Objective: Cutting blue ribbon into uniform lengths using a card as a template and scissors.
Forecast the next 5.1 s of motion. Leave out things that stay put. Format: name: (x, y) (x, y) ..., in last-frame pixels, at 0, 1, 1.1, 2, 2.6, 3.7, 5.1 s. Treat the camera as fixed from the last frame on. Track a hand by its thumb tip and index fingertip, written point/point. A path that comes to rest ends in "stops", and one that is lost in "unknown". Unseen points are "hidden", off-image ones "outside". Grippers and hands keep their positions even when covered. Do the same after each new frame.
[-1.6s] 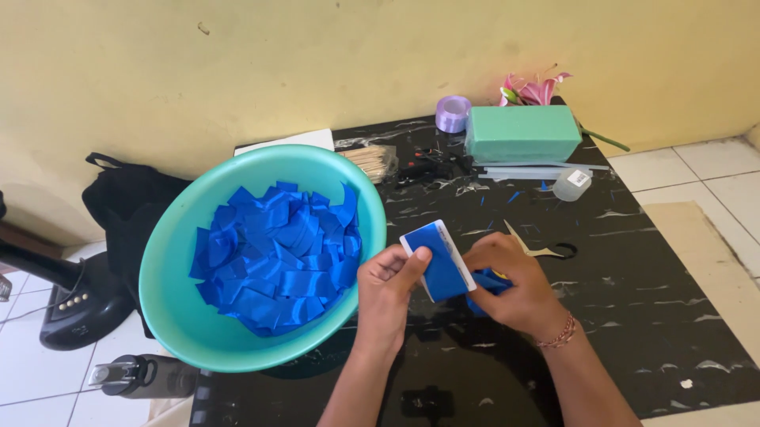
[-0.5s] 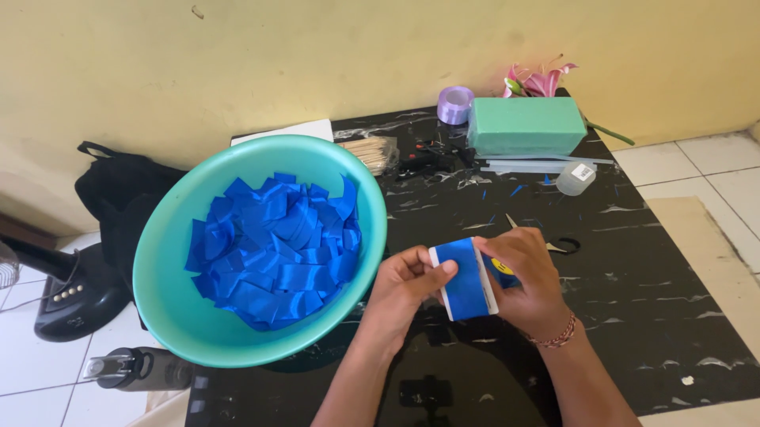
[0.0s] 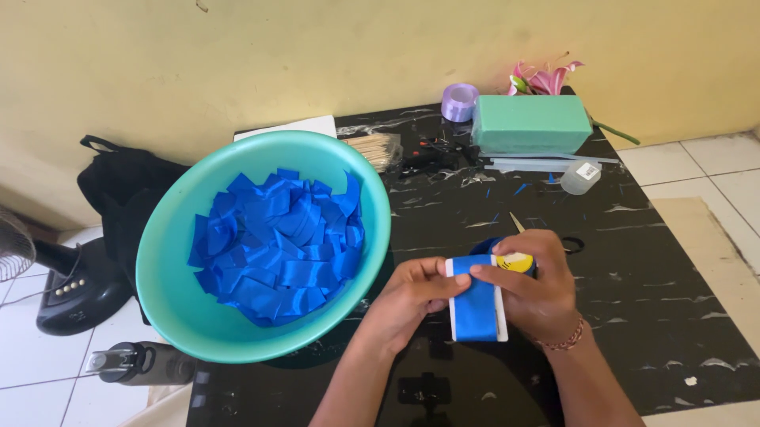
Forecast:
white printed card: (476, 298) (473, 240) (473, 240) (456, 251) (455, 254) (460, 251) (454, 256)
left hand: (464, 281)/(465, 282) (452, 251)/(452, 248) (452, 252)/(452, 248) (436, 244)/(436, 243) (435, 244)/(440, 245) (441, 246)/(445, 245) (464, 267)/(460, 262)
right hand: (476, 274)/(477, 271) (474, 260)/(473, 267) (475, 262)/(474, 266) (476, 273)/(469, 275) (467, 279)/(458, 278) (472, 277)/(464, 271) (474, 284)/(468, 280)

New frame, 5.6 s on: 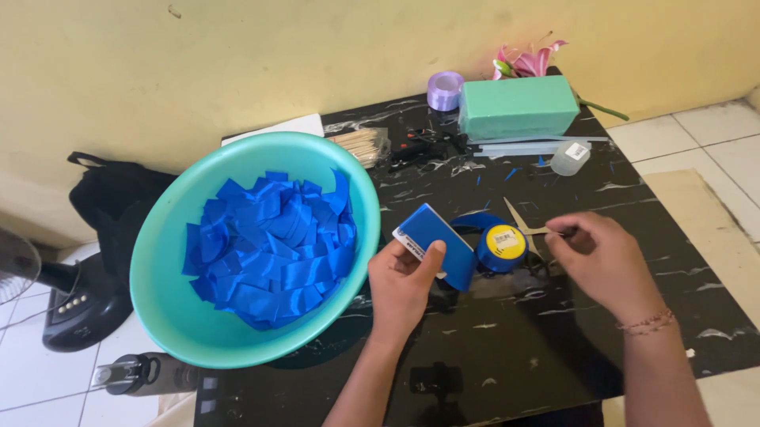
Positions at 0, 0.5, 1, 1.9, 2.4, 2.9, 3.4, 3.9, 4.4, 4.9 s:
white printed card: (430, 241) (424, 239) (417, 240) (380, 167) (378, 166) (411, 174) (419, 176) (426, 177) stops
black-handled scissors: (528, 234) (537, 244) (555, 254) (453, 218) (421, 262) (440, 243) (448, 242) (454, 241) stops
left hand: (441, 250)/(439, 245) (431, 246)/(434, 246) (424, 248)/(426, 247) (387, 170)/(389, 175) (386, 169)/(386, 172) (418, 181)/(417, 186) (425, 181)/(426, 189) (430, 183)/(429, 188) stops
right hand: (552, 243)/(550, 229) (552, 280)/(547, 231) (563, 288)/(564, 262) (433, 274)/(431, 228) (409, 298)/(407, 263) (424, 277)/(425, 241) (430, 271)/(430, 239) (432, 274)/(433, 240) (440, 266)/(437, 233) (436, 266)/(436, 237)

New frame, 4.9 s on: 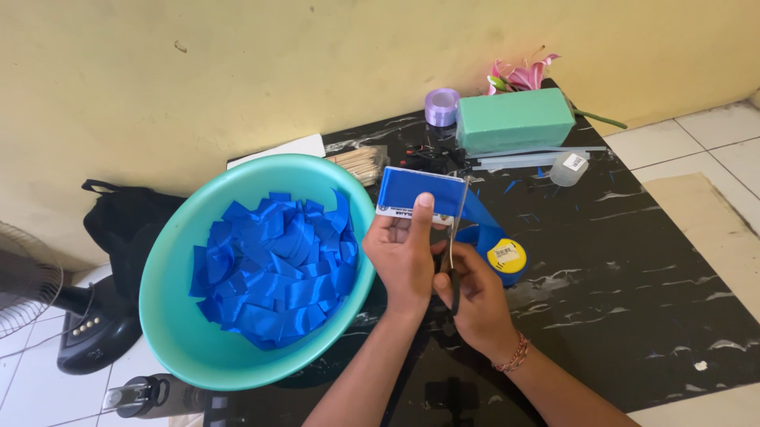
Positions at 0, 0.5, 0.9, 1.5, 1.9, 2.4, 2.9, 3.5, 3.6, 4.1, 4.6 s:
white printed card: (422, 196) (416, 195) (416, 195) (413, 195) (411, 196) (411, 196) (415, 218) (433, 275) (434, 280) (427, 278) (427, 276)
black-handled scissors: (452, 254) (450, 254) (449, 252) (448, 252) (447, 252) (448, 252) (490, 218) (497, 210) (495, 214) (490, 228) (493, 227)
bundle of cut blue ribbon lengths: hidden hidden hidden hidden hidden (411, 191) (418, 214) (438, 272) (438, 278) (432, 275) (431, 273)
left hand: (425, 202)/(426, 209) (420, 201)/(422, 208) (421, 200)/(422, 208) (418, 200)/(420, 208) (417, 201)/(419, 211) (415, 203)/(417, 210) (422, 222)/(422, 230) (440, 280)/(435, 283) (441, 288)/(436, 288) (429, 288)/(432, 281) (430, 287)/(431, 283)
right hand: (432, 281)/(432, 252) (432, 281)/(430, 256) (431, 281)/(429, 256) (430, 283)/(429, 257) (430, 282)/(429, 257) (430, 282)/(429, 261) (459, 252)/(471, 226) (518, 235)/(497, 202) (519, 240)/(499, 202) (522, 253)/(494, 220) (525, 251)/(498, 219)

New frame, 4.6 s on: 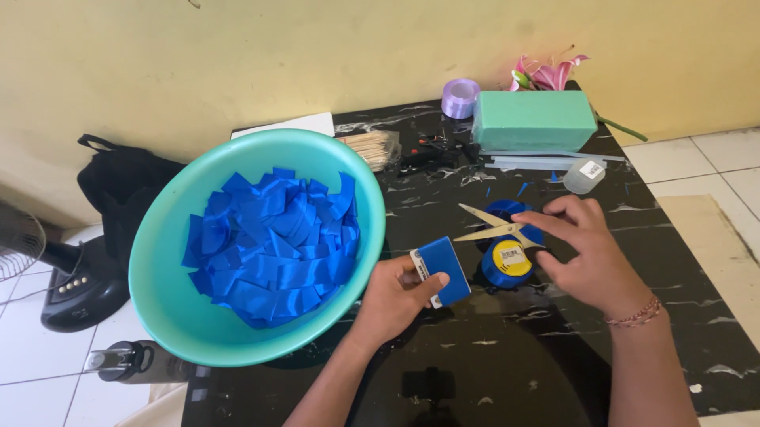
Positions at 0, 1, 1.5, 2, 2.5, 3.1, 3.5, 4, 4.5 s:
white printed card: (439, 273) (441, 276) (446, 287) (446, 287) (445, 282) (440, 266) (437, 267) (445, 275) (444, 273)
black-handled scissors: (512, 228) (506, 234) (489, 256) (499, 262) (503, 237) (562, 233) (548, 239) (545, 256) (545, 256)
bundle of cut blue ribbon lengths: (444, 269) (446, 273) (451, 286) (450, 284) (450, 279) (446, 262) (442, 264) (448, 271) (469, 272)
left hand: (442, 284)/(443, 280) (442, 286)/(443, 283) (444, 299)/(444, 297) (443, 296)/(442, 298) (443, 291)/(446, 288) (442, 278)/(442, 271) (440, 279)/(441, 270) (448, 291)/(449, 278) (449, 287)/(446, 284)
right hand: (543, 256)/(518, 221) (536, 261)/(511, 227) (516, 273)/(484, 243) (519, 274)/(489, 250) (526, 263)/(506, 229) (570, 263)/(574, 229) (564, 261)/(557, 224) (438, 305)/(456, 230) (453, 277)/(450, 271)

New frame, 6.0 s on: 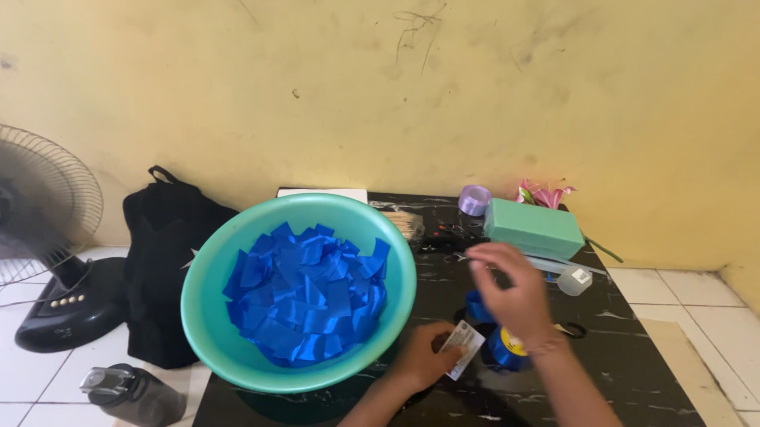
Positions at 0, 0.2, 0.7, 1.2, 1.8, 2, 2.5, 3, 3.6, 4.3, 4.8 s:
white printed card: (462, 349) (457, 347) (454, 345) (460, 345) (461, 347) (457, 347) (465, 344) (477, 366) (480, 374) (467, 355) (460, 388)
blue ribbon roll with yellow label: (511, 345) (511, 345) (511, 345) (511, 345) (512, 345) (523, 340) (515, 327) (516, 328) (507, 330) (510, 337) (523, 328)
left hand: (456, 355)/(461, 343) (456, 350)/(455, 337) (456, 347)/(456, 336) (456, 348)/(455, 337) (457, 349)/(455, 336) (457, 350)/(460, 332) (458, 345)/(461, 327) (483, 366)/(478, 349) (487, 379)/(486, 357) (481, 362)/(466, 344) (472, 402)/(464, 387)
right hand: (474, 268)/(470, 256) (537, 289)/(531, 281) (494, 323)/(501, 301) (514, 313)/(518, 300) (500, 334)/(489, 292) (478, 348)/(461, 315) (491, 329)/(485, 310) (500, 320)/(490, 307) (491, 331)/(478, 314) (488, 345)/(488, 324) (486, 379)/(467, 361)

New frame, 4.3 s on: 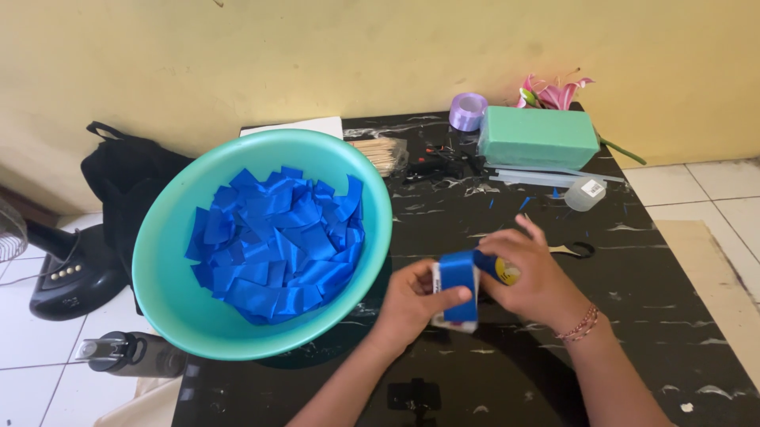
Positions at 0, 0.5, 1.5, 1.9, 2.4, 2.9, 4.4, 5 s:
white printed card: (455, 294) (449, 329) (450, 259) (453, 262) (454, 247) (453, 246) (449, 251) (463, 274)
blue ribbon roll with yellow label: (505, 268) (518, 259) (518, 259) (518, 259) (518, 259) (518, 259) (518, 259) (510, 283)
left hand: (471, 300)/(454, 281) (463, 341)/(456, 325) (455, 274)/(431, 251) (447, 267)/(439, 251) (450, 242)/(452, 240) (446, 238)/(448, 237) (439, 242)/(446, 260) (458, 259)/(462, 252)
right hand: (480, 279)/(480, 256) (476, 319)/(453, 303) (469, 268)/(473, 264) (470, 262)/(480, 251) (482, 256)/(480, 255) (477, 262)/(475, 260) (472, 288)/(470, 276) (489, 286)/(486, 270)

